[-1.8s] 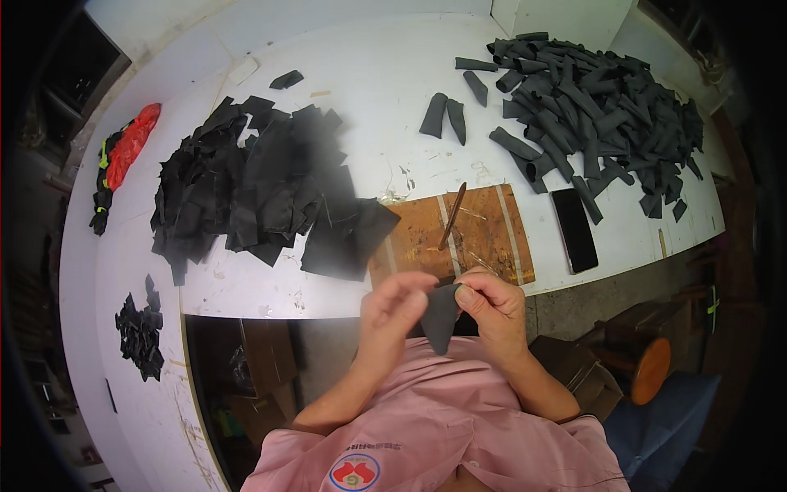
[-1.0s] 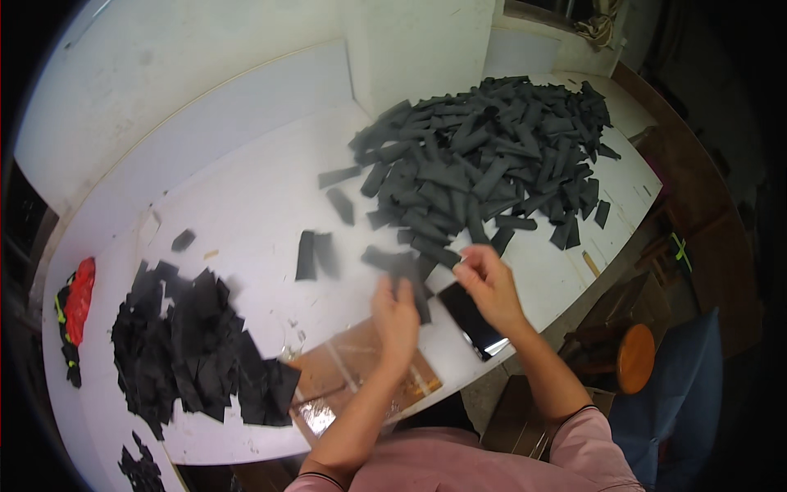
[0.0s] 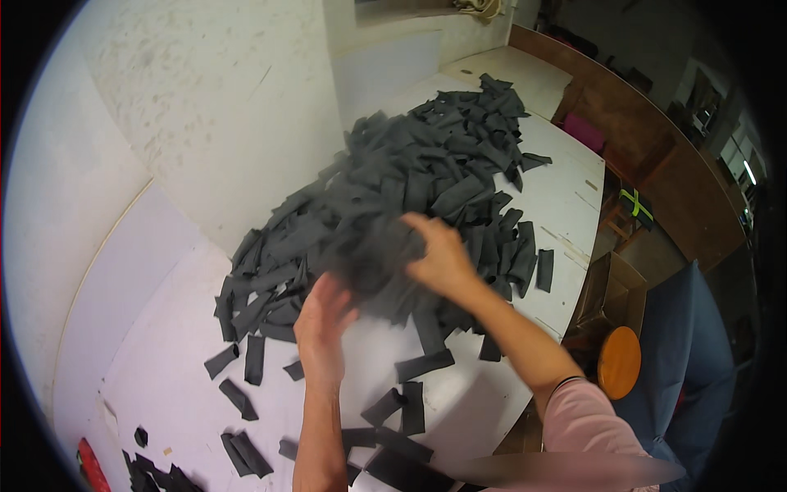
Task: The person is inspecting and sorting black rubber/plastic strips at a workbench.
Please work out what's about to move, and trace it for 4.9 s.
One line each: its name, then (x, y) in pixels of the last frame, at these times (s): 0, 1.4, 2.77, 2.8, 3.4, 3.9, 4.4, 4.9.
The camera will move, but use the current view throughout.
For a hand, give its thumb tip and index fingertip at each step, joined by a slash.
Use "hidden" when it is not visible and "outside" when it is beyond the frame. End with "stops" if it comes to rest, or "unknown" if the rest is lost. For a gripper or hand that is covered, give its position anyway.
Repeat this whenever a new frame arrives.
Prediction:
left hand: (309, 301)/(329, 281) (339, 338)/(342, 328) (309, 288)/(332, 287) (312, 293)/(335, 291) (307, 396)/(263, 362) (358, 401)/(355, 383) (323, 366)/(292, 339) (236, 390)/(214, 380)
right hand: (416, 263)/(412, 218) (431, 235)/(417, 210) (352, 289)/(334, 266) (359, 279)/(342, 262) (423, 235)/(422, 190) (392, 393)/(376, 342) (397, 255)/(390, 224) (294, 280)/(285, 231)

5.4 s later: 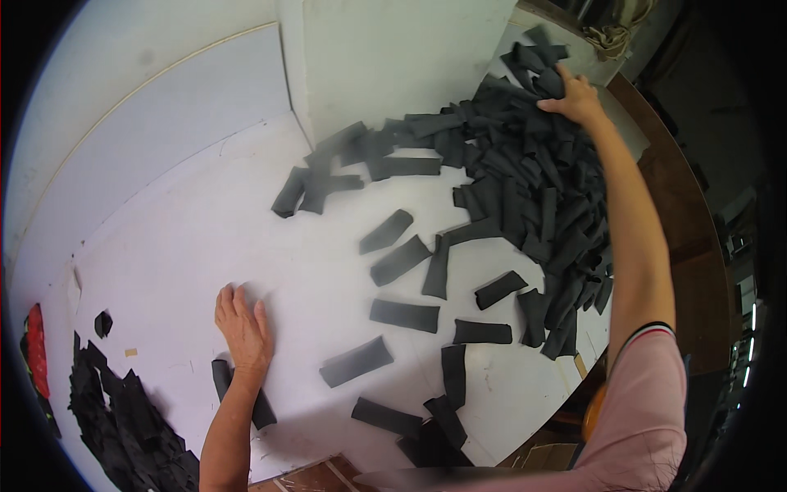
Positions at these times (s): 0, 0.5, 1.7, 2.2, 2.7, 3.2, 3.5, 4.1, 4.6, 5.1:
pile of dark gray fabric sleeves: (523, 172) (511, 174) (541, 204) (541, 204) (541, 204) (541, 204) (533, 182) (532, 190) stops
pair of dark gray fabric sleeves: (242, 392) (242, 392) (242, 392) (289, 417) hidden hidden hidden hidden hidden hidden
dark gray fabric sleeve: hidden hidden (288, 205) (288, 205) (288, 205) (288, 205) (288, 205) (288, 205) (288, 205) (367, 184)
left hand: (257, 307)/(238, 290) (259, 306)/(241, 290) (287, 375)/(244, 319) (283, 390)/(273, 370) (340, 312)/(318, 257) (254, 405)/(237, 378) (253, 407)/(236, 378) (253, 406)/(237, 378) (251, 401)/(234, 374) (257, 396)/(239, 374)
right hand: (541, 102)/(550, 68) (320, 190)/(331, 148) (459, 341)/(452, 327) (398, 339)/(398, 312) (450, 288)/(466, 237) (432, 268)/(422, 247) (442, 190)/(437, 159) (563, 163)/(564, 134) (410, 239)/(407, 220) (348, 212)/(365, 197)

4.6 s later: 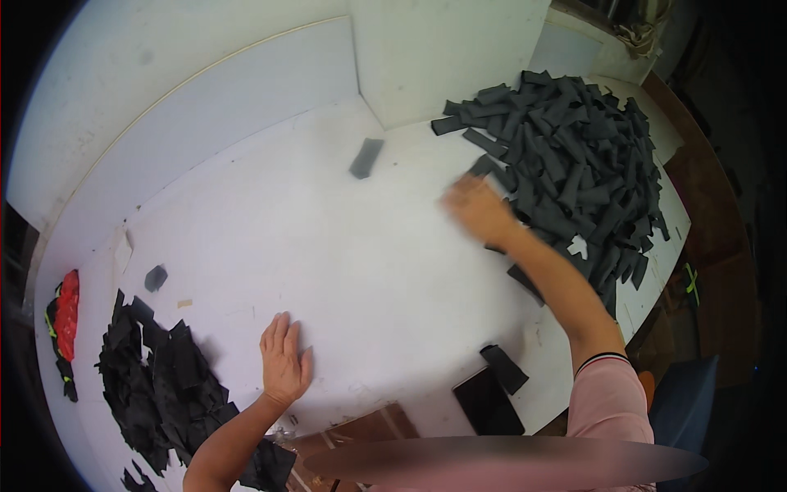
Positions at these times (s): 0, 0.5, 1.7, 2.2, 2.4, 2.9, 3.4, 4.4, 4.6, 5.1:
dark gray fabric sleeve: hidden hidden (231, 419) outside outside (267, 489) (267, 486) outside outside outside
dark gray fabric sleeve: (366, 157) (425, 155) hidden hidden hidden hidden hidden hidden hidden hidden
left hand: (301, 356)/(288, 328) (309, 351)/(294, 328) (234, 421)/(224, 422) outside outside (249, 487)/(252, 480) (255, 487)/(258, 484) outside outside outside
right hand: (460, 209)/(458, 192) (404, 186)/(419, 173) outside outside outside (275, 487)/(271, 484) (274, 487)/(271, 484) outside outside outside

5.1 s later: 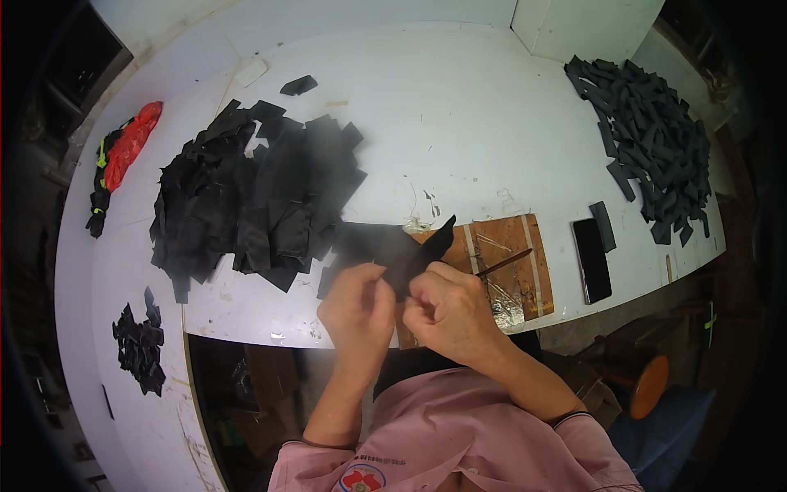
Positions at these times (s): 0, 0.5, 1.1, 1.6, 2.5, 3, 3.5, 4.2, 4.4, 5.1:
dark gray fabric sleeve: (421, 256) (404, 268) (416, 274) (466, 308) (446, 257) (461, 249) (484, 251) (449, 254) (598, 89) (562, 158)
dark gray fabric sleeve: hidden hidden hidden hidden hidden hidden hidden (459, 268) (459, 268) (392, 258)
left hand: (386, 281)/(379, 274) (396, 293)/(392, 285) (398, 304)/(393, 275) (460, 320)/(456, 302) (452, 250)/(483, 219) (474, 256)/(473, 235) (526, 267)/(522, 253) (437, 242)/(442, 231) (404, 255)/(394, 230) (342, 264)/(338, 265)
right hand: (416, 296)/(423, 297) (419, 290)/(416, 279) (427, 298)/(426, 309) (495, 325)/(493, 328) (492, 235)/(494, 256) (505, 258)/(511, 248) (489, 271)/(496, 264) (485, 275)/(502, 270) (562, 147)/(547, 168) (405, 251)/(413, 244)

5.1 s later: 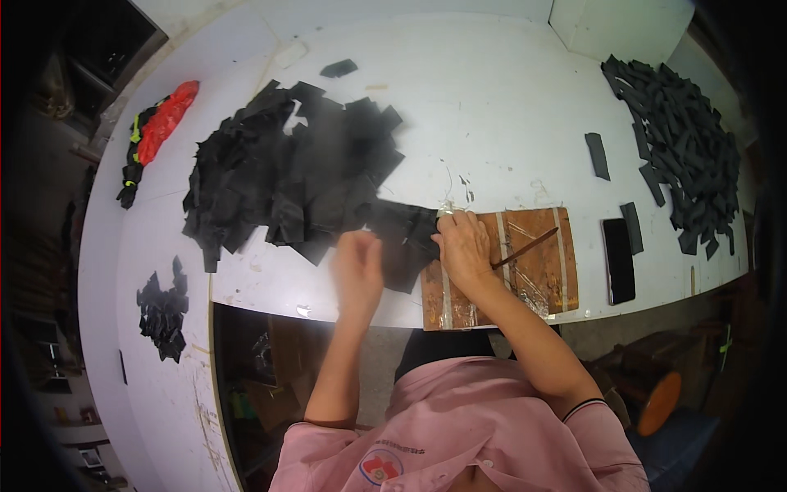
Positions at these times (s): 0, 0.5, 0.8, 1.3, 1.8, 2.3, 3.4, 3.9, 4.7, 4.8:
dark gray fabric sleeve: (424, 240) (425, 236) (426, 255) (441, 290) (429, 290) (432, 261) (457, 272) (495, 289) (491, 247) (494, 245)
left hand: (374, 242)/(370, 243) (401, 224)/(406, 217) (412, 248)/(414, 246) (416, 271)/(422, 268) (414, 286)/(418, 285) (416, 288)/(416, 286) (437, 282)/(432, 255) (501, 292)/(496, 273) (481, 238)/(505, 219) (490, 239)/(501, 213)
right hand: (438, 235)/(446, 229) (451, 231)/(446, 222) (453, 246)/(445, 234) (442, 276)/(445, 272) (435, 283)/(438, 276) (428, 292)/(432, 286) (466, 280)/(466, 289) (520, 288)/(522, 286) (518, 233)/(520, 255) (516, 229)/(516, 248)

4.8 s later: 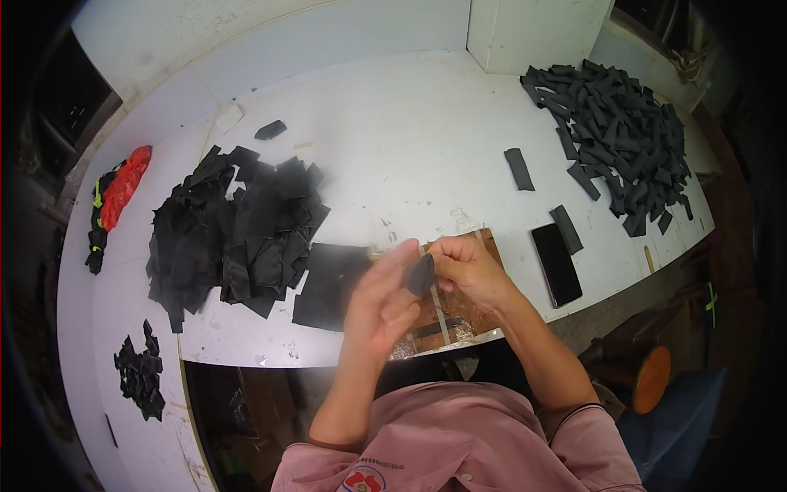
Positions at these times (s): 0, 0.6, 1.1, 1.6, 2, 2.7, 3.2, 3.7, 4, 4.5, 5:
dark gray fabric sleeve: (421, 276) (422, 276) (440, 269) (422, 279) (511, 119) stops
left hand: (400, 273)/(411, 246) (406, 280)/(405, 267) (452, 273)/(449, 263) (388, 263)/(401, 264) (374, 279)/(357, 263) (364, 267)/(358, 264) (293, 296)/(283, 289) (232, 258)/(214, 254) (215, 269)/(205, 270) (209, 258)/(208, 255) (196, 258)/(189, 259)
right hand: (426, 258)/(430, 276) (430, 294)/(441, 278) (436, 287)/(435, 278) (419, 296)/(436, 289) (488, 201)/(474, 217) (404, 321)/(411, 332) (409, 323)/(417, 325) stops

